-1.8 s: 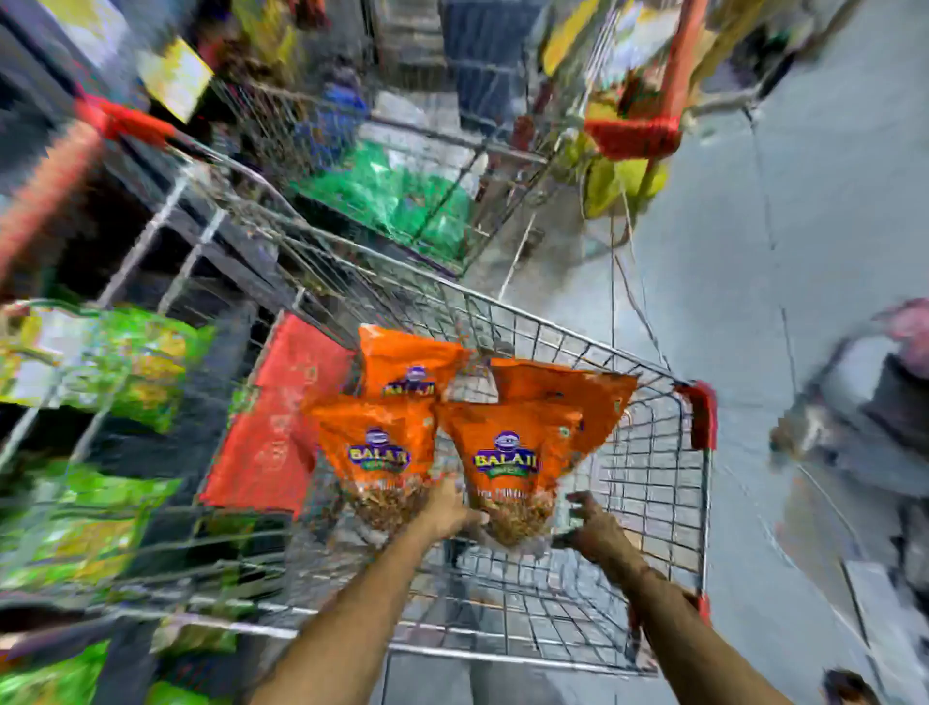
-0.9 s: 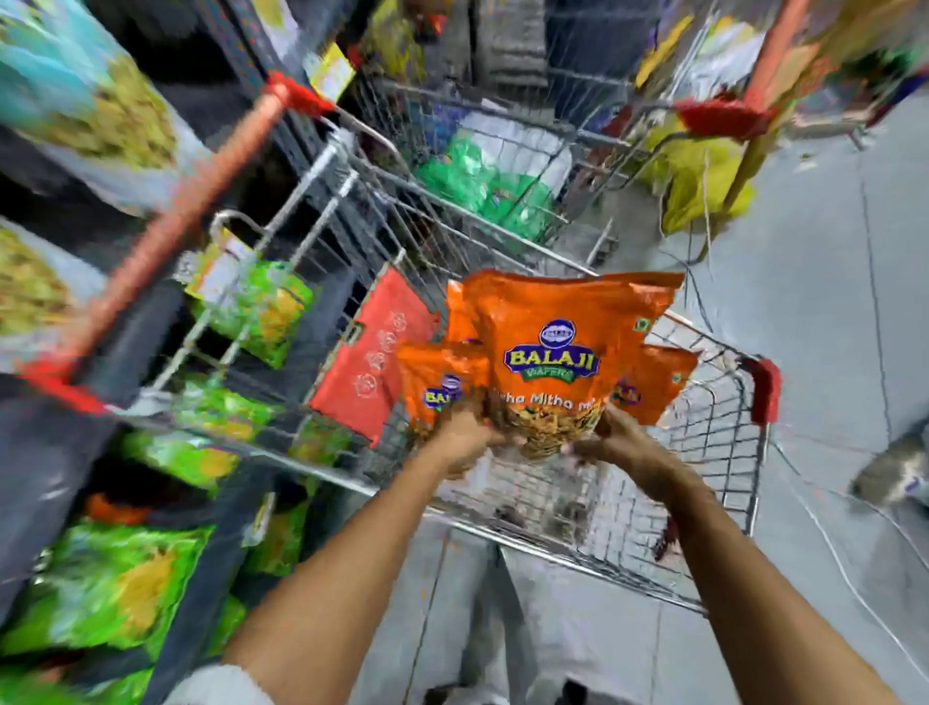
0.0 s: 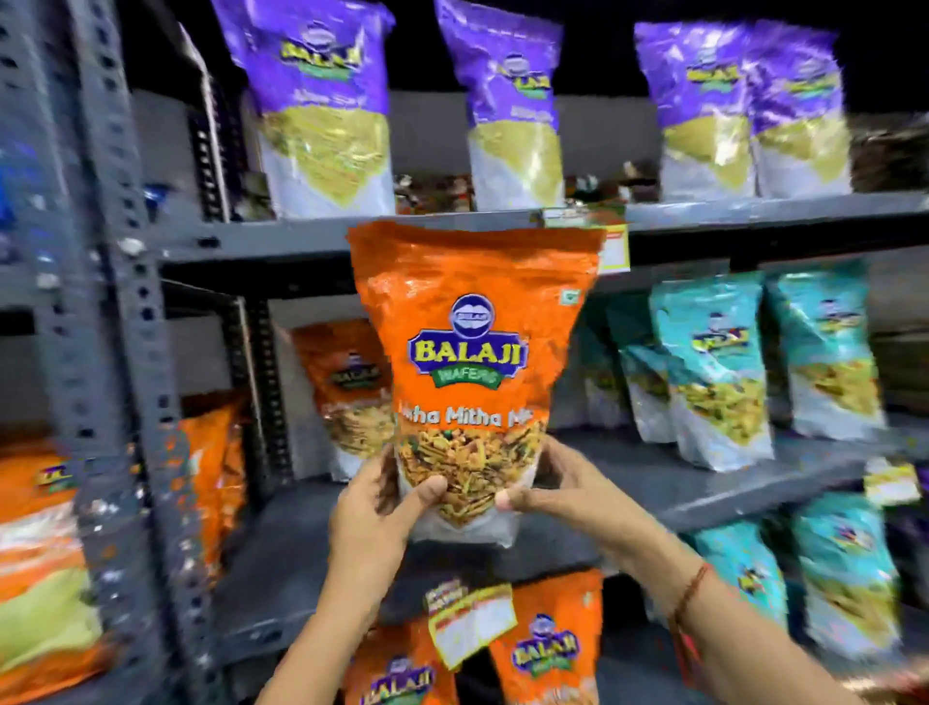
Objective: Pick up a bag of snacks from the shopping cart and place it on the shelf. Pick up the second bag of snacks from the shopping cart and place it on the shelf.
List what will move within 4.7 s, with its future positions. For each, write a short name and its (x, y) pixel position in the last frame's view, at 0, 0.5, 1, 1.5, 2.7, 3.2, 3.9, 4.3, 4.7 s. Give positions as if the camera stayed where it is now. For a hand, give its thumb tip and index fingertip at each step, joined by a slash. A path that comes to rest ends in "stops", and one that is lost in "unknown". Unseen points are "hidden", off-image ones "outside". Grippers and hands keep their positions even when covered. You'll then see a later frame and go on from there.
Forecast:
orange Balaji Tikha Mitha Mix bag: (469, 378) (348, 392) (344, 409) (346, 414) hidden hidden hidden hidden (353, 414)
orange Balaji Tikha Mitha Mix bag: hidden hidden hidden hidden hidden hidden outside outside (771, 386)
left hand: (444, 486)/(430, 447) (344, 446)/(331, 430) (339, 453)/(325, 440) (343, 461)/(326, 451) outside outside outside outside (701, 486)/(667, 441)
right hand: (498, 506)/(495, 450) (381, 461)/(377, 433) (370, 464)/(368, 440) (372, 474)/(373, 450) outside unknown

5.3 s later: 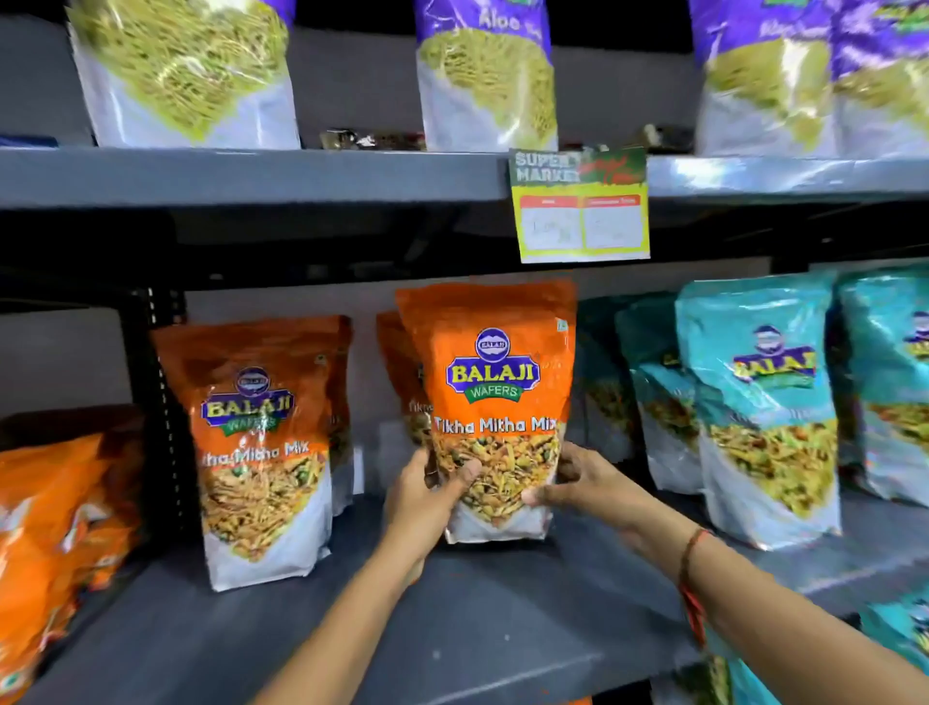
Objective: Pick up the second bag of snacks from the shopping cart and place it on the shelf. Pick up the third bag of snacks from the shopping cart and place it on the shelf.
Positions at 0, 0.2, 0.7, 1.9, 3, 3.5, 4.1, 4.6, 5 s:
orange Balaji Tikha Mitha Mix bag: (491, 411) (484, 413) (476, 416) hidden hidden hidden (503, 426) stops
orange Balaji Tikha Mitha Mix bag: outside outside outside outside outside outside (856, 528) (431, 444) (390, 452)
left hand: (484, 458)/(464, 446) (479, 453)/(461, 448) (473, 448)/(453, 448) outside outside outside outside (388, 538)/(381, 509) (369, 516)/(354, 500)
right hand: (525, 501)/(521, 462) (513, 488)/(509, 456) (500, 481)/(501, 455) unknown

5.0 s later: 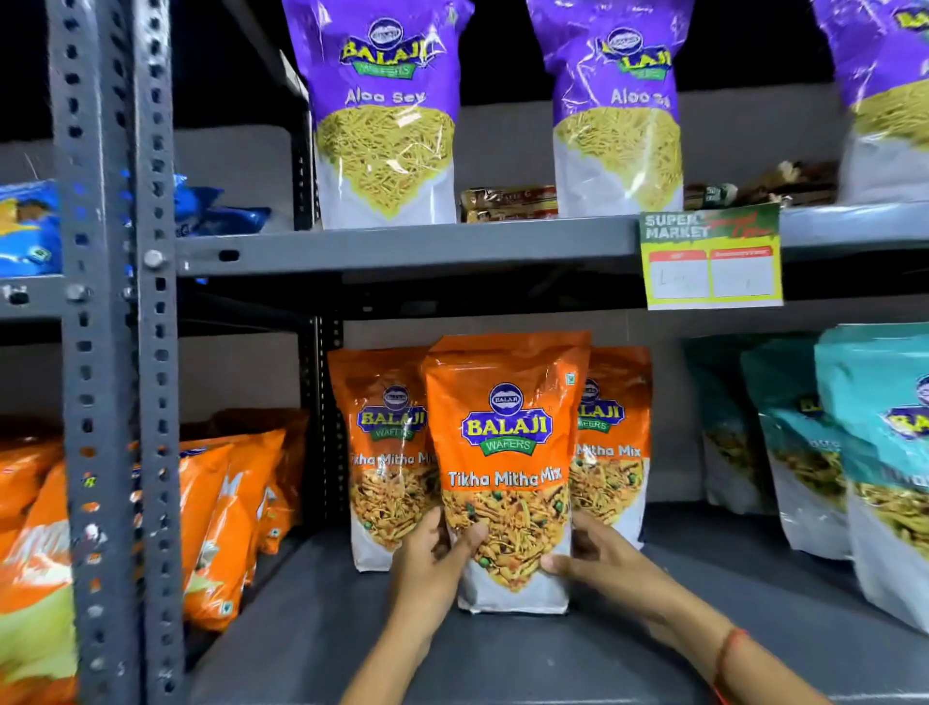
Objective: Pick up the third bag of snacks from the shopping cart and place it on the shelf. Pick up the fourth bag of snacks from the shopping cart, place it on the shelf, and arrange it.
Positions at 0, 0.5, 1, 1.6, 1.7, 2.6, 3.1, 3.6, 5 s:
orange Balaji Tikha Mitha Mix bag: hidden hidden hidden hidden hidden hidden outside outside (778, 479)
left hand: (490, 526)/(475, 511) (493, 543)/(466, 507) (786, 667)/(707, 577) unknown
right hand: (540, 565)/(536, 518) (545, 571)/(553, 502) (880, 669)/(893, 577) unknown

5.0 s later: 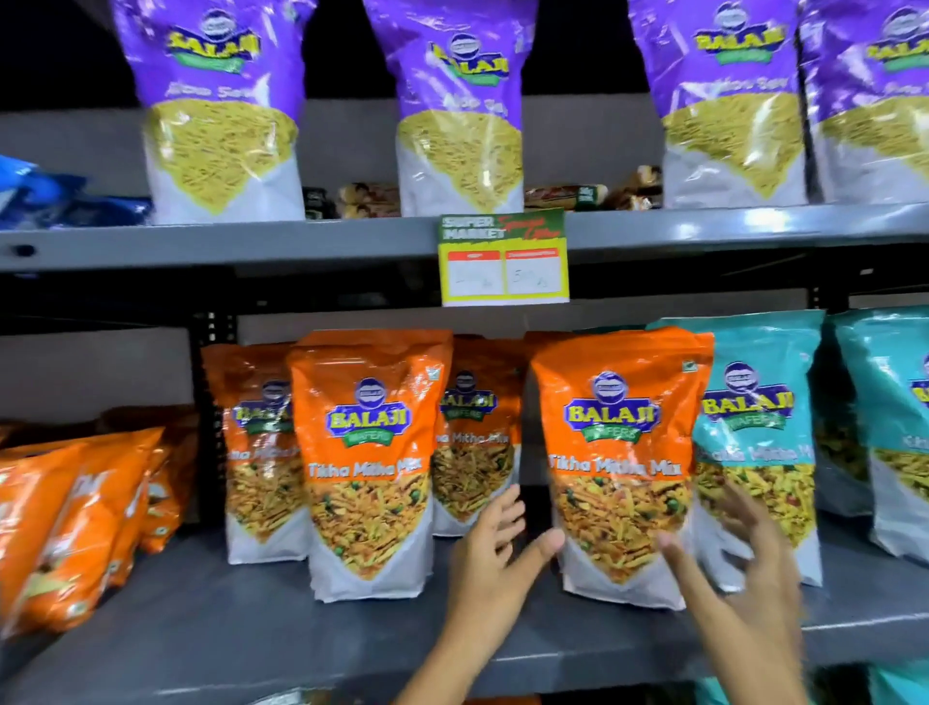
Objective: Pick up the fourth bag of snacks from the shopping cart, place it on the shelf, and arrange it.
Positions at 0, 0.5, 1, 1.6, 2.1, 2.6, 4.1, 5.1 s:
orange Balaji Tikha Mitha Mix bag: (258, 454) (258, 454) (294, 451) (328, 450) (345, 448) stops
orange Balaji Tikha Mitha Mix bag: (369, 465) (369, 465) (369, 465) (369, 465) (369, 465) (372, 461) (234, 482) (215, 486)
left hand: (553, 533)/(515, 484) (174, 487)/(172, 468) (210, 505)/(231, 501) (218, 505)/(236, 500) (193, 487)/(207, 472) (333, 562)/(327, 513) (179, 612)/(166, 552) (459, 509)/(418, 482)
right hand: (637, 538)/(707, 480) (155, 573)/(230, 487) (218, 541)/(244, 510) (212, 543)/(279, 497) (193, 554)/(242, 481) (342, 581)/(401, 503) (185, 653)/(270, 551) (475, 529)/(510, 481)

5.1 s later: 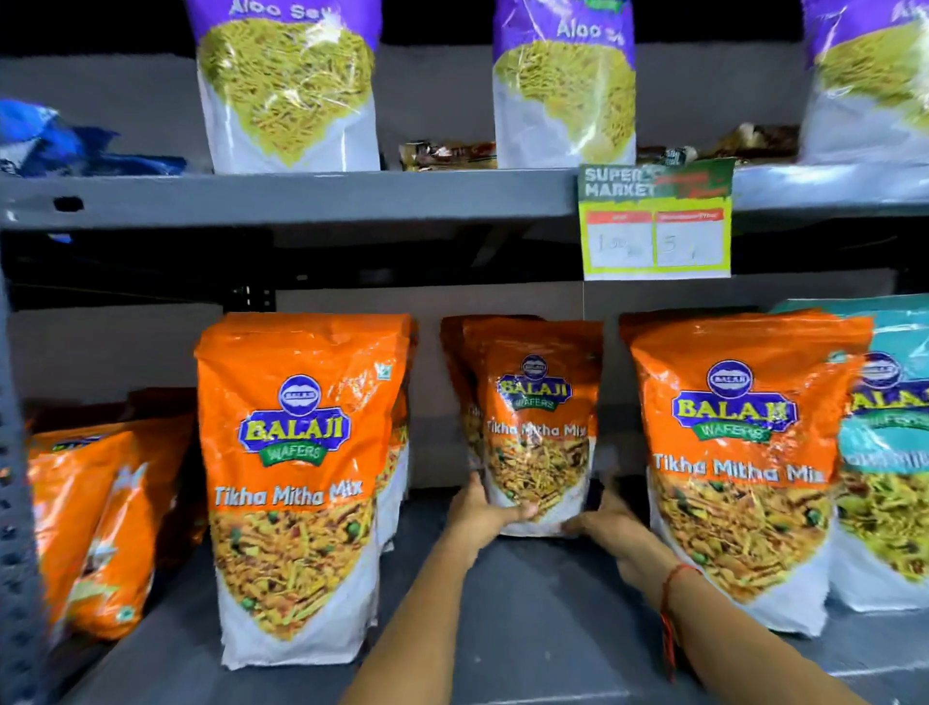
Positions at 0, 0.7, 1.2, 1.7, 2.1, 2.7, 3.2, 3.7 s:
orange Balaji Tikha Mitha Mix bag: (534, 427) (513, 430) (518, 432) (520, 436) (520, 436) (520, 436) hidden hidden
orange Balaji Tikha Mitha Mix bag: (740, 465) (740, 465) (740, 465) (740, 465) (718, 452) (681, 443) (530, 460) (525, 463)
left hand: (540, 505)/(484, 472) (528, 519)/(476, 487) (530, 518)/(474, 486) (530, 490)/(498, 459) (725, 562)/(633, 496) (706, 575)/(629, 513) (554, 602)/(495, 544) (550, 601)/(492, 545)
right hand: (558, 527)/(588, 474) (534, 543)/(561, 486) (537, 539)/(563, 479) (560, 521)/(582, 468) (775, 550)/(847, 519) (715, 617)/(751, 568) (561, 641)/(588, 561) (562, 641)/(588, 560)

